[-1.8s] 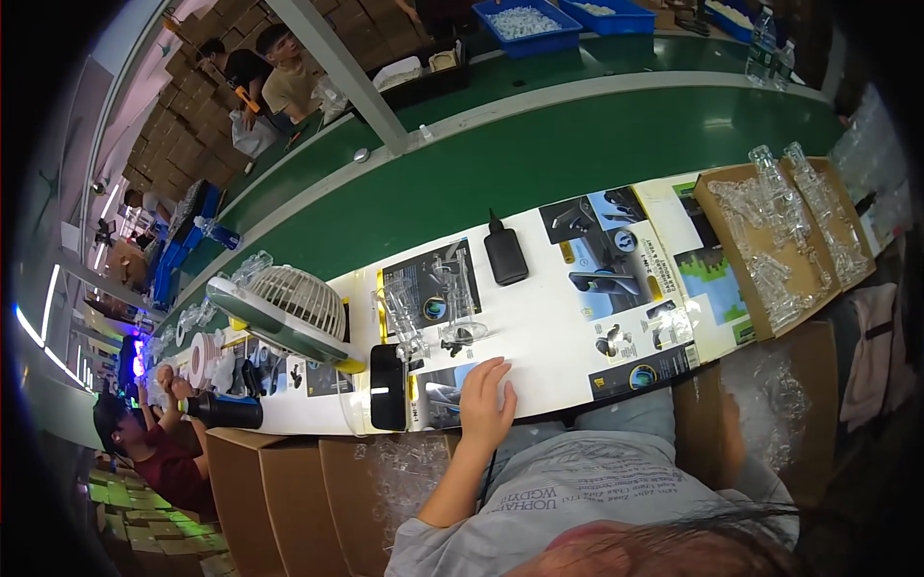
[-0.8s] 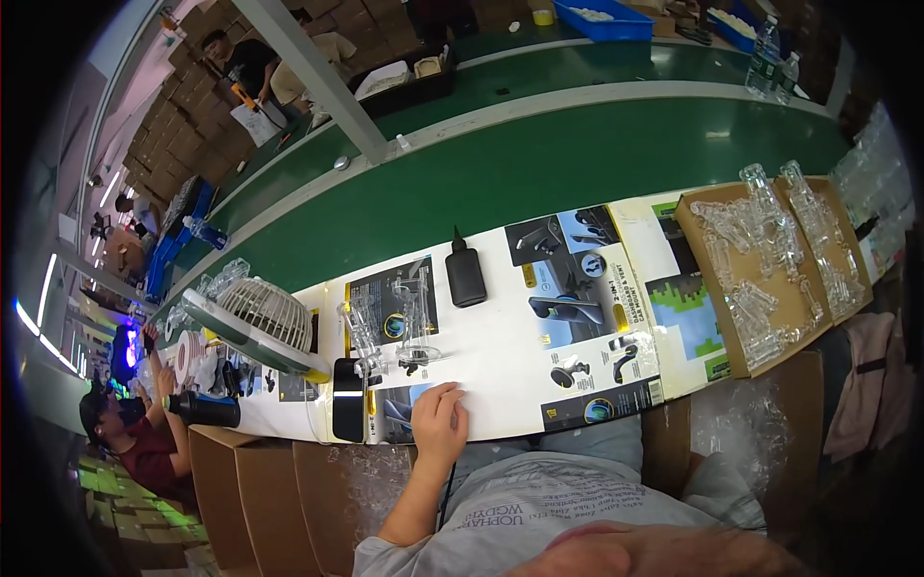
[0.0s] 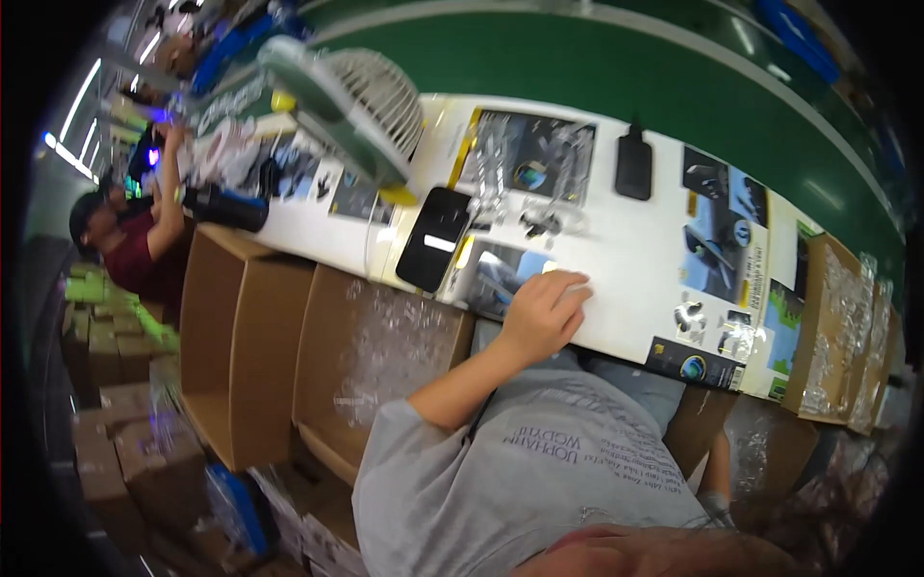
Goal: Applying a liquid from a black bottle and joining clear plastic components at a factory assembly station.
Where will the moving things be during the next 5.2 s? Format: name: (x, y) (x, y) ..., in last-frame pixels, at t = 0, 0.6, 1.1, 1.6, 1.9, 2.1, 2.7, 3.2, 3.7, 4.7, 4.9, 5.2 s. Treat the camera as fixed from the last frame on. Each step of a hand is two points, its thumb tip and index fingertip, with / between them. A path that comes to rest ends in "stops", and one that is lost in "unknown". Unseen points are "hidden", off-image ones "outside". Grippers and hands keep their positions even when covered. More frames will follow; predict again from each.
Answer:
left hand: (577, 308)/(586, 293) (413, 330)/(417, 342) (438, 366)/(438, 366) (439, 383)/(432, 379) (444, 389)/(443, 380) (442, 372)/(440, 364) (436, 368)/(435, 367) (434, 361)/(421, 364) (428, 366)/(420, 369) (417, 384)/(411, 388) (416, 381)/(407, 380) (426, 368)/(423, 367)
right hand: (699, 418)/(701, 410) (697, 412)/(691, 407) (657, 326)/(656, 327) (652, 325)/(651, 325) (649, 326)/(648, 326) stops

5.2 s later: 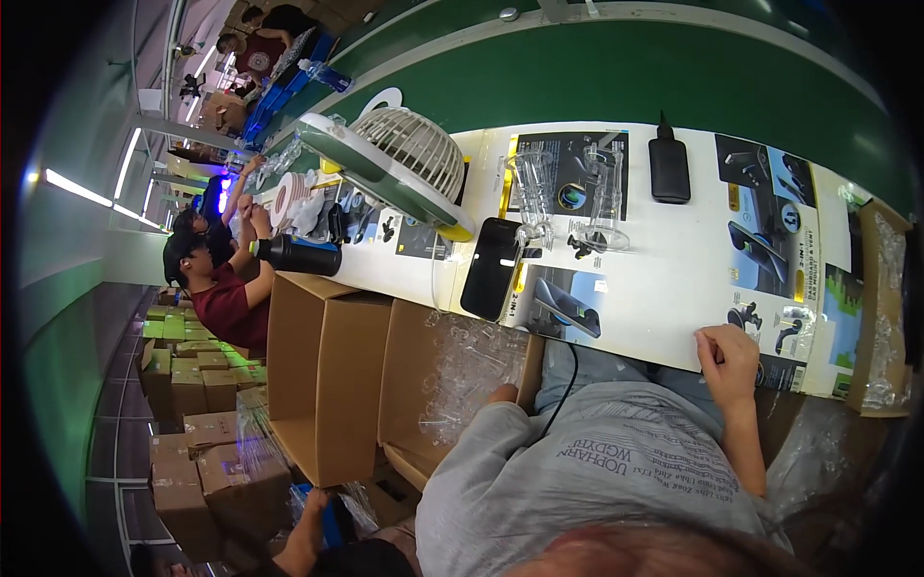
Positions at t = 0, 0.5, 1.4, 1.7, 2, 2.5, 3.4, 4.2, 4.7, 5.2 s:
left hand: (508, 383)/(505, 382) (503, 381)/(506, 380) (465, 332)/(464, 332) (466, 334)/(466, 335) (463, 356)/(462, 354) (532, 386)/(530, 387) (478, 377)/(478, 384) (469, 356)/(462, 362) (476, 359)/(469, 354) (463, 363)/(459, 361)

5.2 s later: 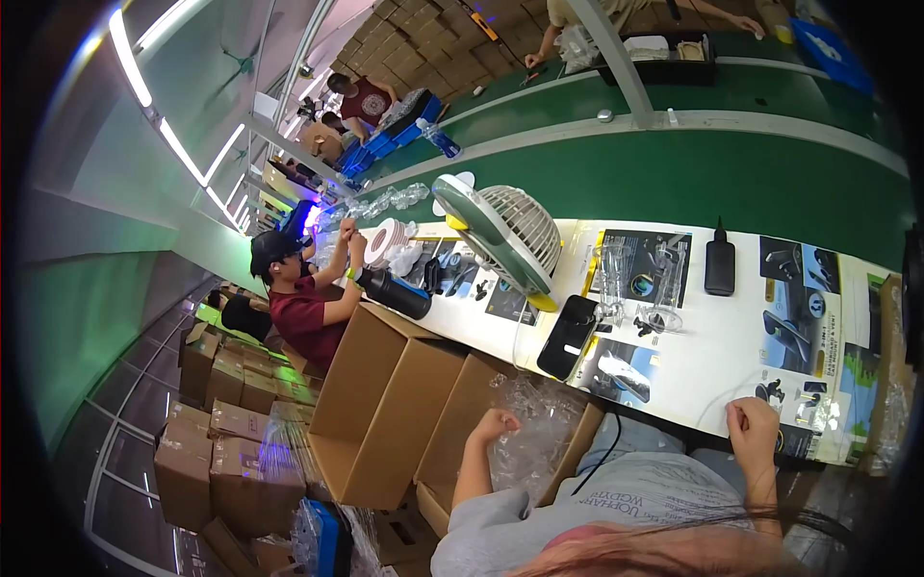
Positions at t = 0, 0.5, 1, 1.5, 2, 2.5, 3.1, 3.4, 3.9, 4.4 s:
crumpled clear plastic wrapping: hidden hidden hidden hidden hidden hidden (520, 405) (521, 396) (664, 404) (840, 501)
left hand: (516, 423)/(512, 421) (545, 436)/(531, 430) (533, 427)/(531, 426) (522, 406)/(523, 404) (539, 415)/(541, 398) (573, 420)/(572, 400) (521, 411)/(511, 414) (520, 404)/(509, 406) (680, 400)/(674, 390) (669, 366)/(674, 341)
right hand: (733, 408)/(737, 412) (734, 407)/(737, 411) (735, 407)/(738, 411) (735, 408)/(737, 411) (735, 407)/(738, 410) (736, 405)/(740, 409) (735, 406)/(737, 409) (735, 409)/(738, 411) (645, 438)/(666, 365) (825, 518)/(836, 496)

